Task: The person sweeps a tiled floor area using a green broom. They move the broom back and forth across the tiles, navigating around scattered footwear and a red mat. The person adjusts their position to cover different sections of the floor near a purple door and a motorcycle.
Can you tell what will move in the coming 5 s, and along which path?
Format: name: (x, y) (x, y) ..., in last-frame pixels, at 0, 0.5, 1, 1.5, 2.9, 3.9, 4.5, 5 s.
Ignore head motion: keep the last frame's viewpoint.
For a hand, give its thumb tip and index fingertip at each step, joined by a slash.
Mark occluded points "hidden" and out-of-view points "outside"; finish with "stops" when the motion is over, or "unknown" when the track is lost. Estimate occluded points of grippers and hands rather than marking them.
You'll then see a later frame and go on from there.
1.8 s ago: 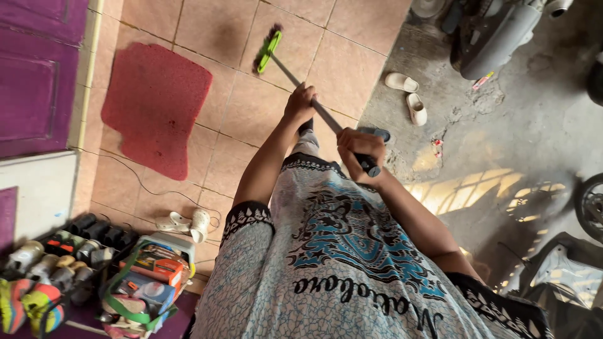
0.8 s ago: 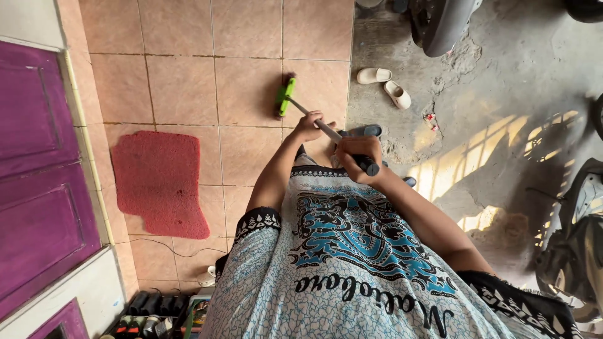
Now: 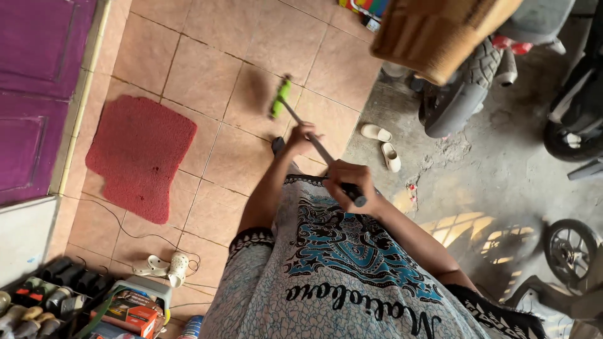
green broom with gray handle: (298, 120) (201, 74) (212, 65) (284, 85) (357, 147) (216, 155) (284, 157) (305, 151)
left hand: (324, 136)/(311, 136) (238, 99)/(231, 97) (244, 92)/(241, 95) (311, 107)/(304, 111) (374, 157)/(368, 158) (260, 160)/(257, 162) (321, 162)/(317, 165) (336, 152)/(330, 155)
right hand: (331, 181)/(337, 189) (221, 115)/(237, 124) (241, 102)/(253, 113) (319, 125)/(321, 132) (365, 189)/(377, 195) (250, 201)/(256, 211) (315, 190)/(317, 198) (317, 178)/(322, 189)

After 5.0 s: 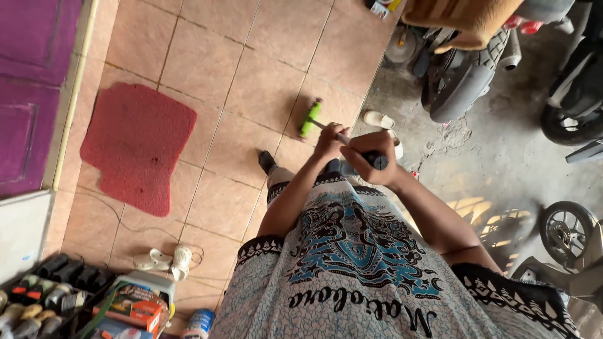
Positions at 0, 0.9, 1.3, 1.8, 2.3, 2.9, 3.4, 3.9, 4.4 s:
green broom with gray handle: (322, 127) (199, 68) (253, 81) (328, 110) (352, 116) (326, 119) (239, 70) (213, 65) (319, 116)
left hand: (348, 130)/(342, 133) (242, 101)/(234, 100) (282, 116)/(272, 116) (329, 136)/(317, 135) (344, 130)/(338, 133) (318, 122)/(319, 119) (264, 99)/(263, 99) (250, 90)/(249, 88) (329, 144)/(323, 142)
right hand: (347, 150)/(352, 161) (220, 113)/(230, 123) (251, 127)/(267, 140) (305, 139)/(315, 152) (305, 141)/(313, 143) (250, 150)/(246, 138) (216, 125)/(231, 135) (242, 104)/(250, 112) (302, 137)/(312, 150)

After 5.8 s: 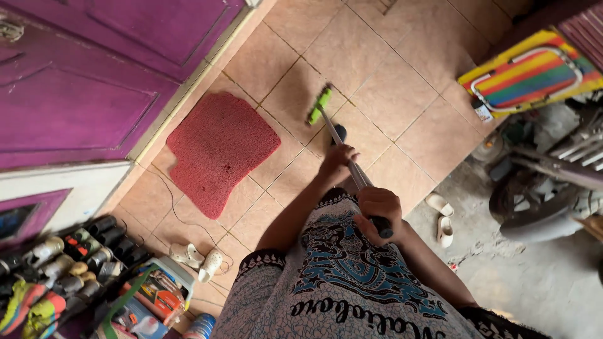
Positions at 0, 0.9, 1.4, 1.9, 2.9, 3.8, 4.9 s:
green broom with gray handle: (334, 134) (279, 24) (238, 0) outside (287, 60) (335, 115) (435, 210)
left hand: (359, 154)/(355, 154) (308, 62)/(300, 70) (277, 53)/(269, 55) (272, 58)/(261, 55) (308, 116)/(297, 110) (332, 142)/(326, 139) (410, 215)/(407, 214)
right hand: (361, 213)/(373, 217) (315, 37)/(318, 52) outside/(242, 19) outside/(216, 2) (289, 82)/(284, 103) (339, 167)/(331, 177) (465, 277)/(466, 294)

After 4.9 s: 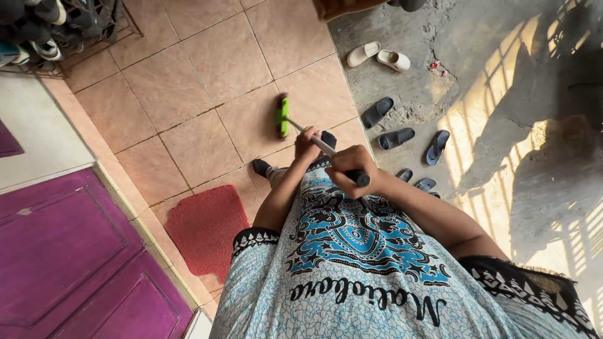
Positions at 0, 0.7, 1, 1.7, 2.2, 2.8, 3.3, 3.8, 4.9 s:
green broom with gray handle: (300, 129) (311, 118) (305, 121) (192, 147) (173, 156) (251, 134) (340, 103) (321, 99) (142, 73)
left hand: (319, 132)/(318, 133) (323, 122)/(320, 127) (316, 127)/(313, 131) (237, 143)/(231, 146) (223, 150)/(221, 146) (296, 134)/(299, 126) (365, 110)/(368, 103) (331, 105)/(331, 92) (215, 78)/(211, 84)
right hand: (330, 172)/(347, 179) (289, 194)/(296, 192) (277, 208)/(284, 198) (230, 197)/(243, 195) (216, 166)/(220, 170) (319, 154)/(319, 157) (401, 121)/(398, 121) (325, 105)/(334, 109) (183, 103)/(186, 106)

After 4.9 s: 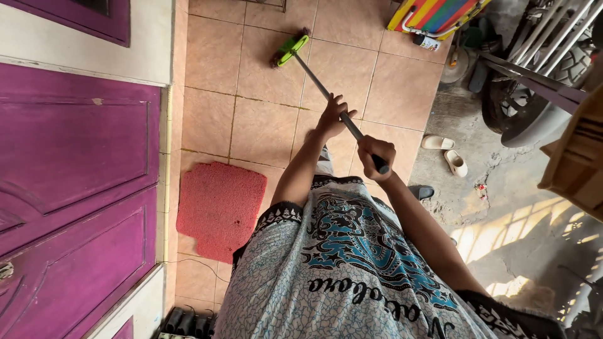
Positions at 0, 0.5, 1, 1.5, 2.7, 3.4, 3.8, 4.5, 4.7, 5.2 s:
green broom with gray handle: (319, 86) (396, 166) (451, 228) (468, 236) (467, 231) (434, 144) (368, 115) (395, 11) outside outside
left hand: (354, 115)/(345, 116) (414, 199)/(402, 192) (423, 239)/(417, 235) (429, 229)/(425, 225) (450, 216)/(444, 213) (428, 173)/(436, 161) (393, 157)/(378, 159) (467, 66)/(439, 68) outside/(456, 6) outside
right hand: (363, 152)/(365, 156) (425, 260)/(434, 268) (439, 320)/(448, 328) (465, 327)/(468, 327) (457, 261)/(463, 270) (454, 218)/(455, 204) (397, 140)/(403, 117) (379, 42)/(382, 41) outside (383, 8)/outside

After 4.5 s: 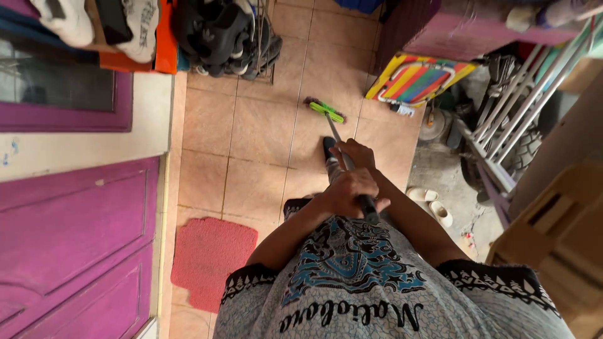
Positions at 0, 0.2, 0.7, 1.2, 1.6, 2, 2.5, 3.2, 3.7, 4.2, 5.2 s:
green broom with gray handle: (337, 139) (347, 94) (349, 63) (323, 88) (296, 59) (266, 54) (268, 61) (312, 88) (317, 89) (314, 46) (340, 93)
left hand: (385, 206)/(364, 204) (390, 162)/(371, 163) (376, 120)/(370, 115) (340, 130)/(328, 143) (334, 129)/(320, 131) (296, 109)/(283, 115) (268, 127)/(287, 111) (244, 97)/(242, 85) (246, 99)/(246, 99) (267, 103)/(266, 103) (275, 68)/(273, 68)
right hand: (332, 151)/(335, 147) (338, 112)/(342, 103) (345, 102)/(347, 79) (328, 121)/(322, 106) (333, 83)/(331, 75) (311, 134)/(314, 132) (278, 90)/(277, 92) (324, 137)/(328, 143) (324, 149)/(330, 138) (324, 102)/(325, 82) (355, 149)/(363, 138)

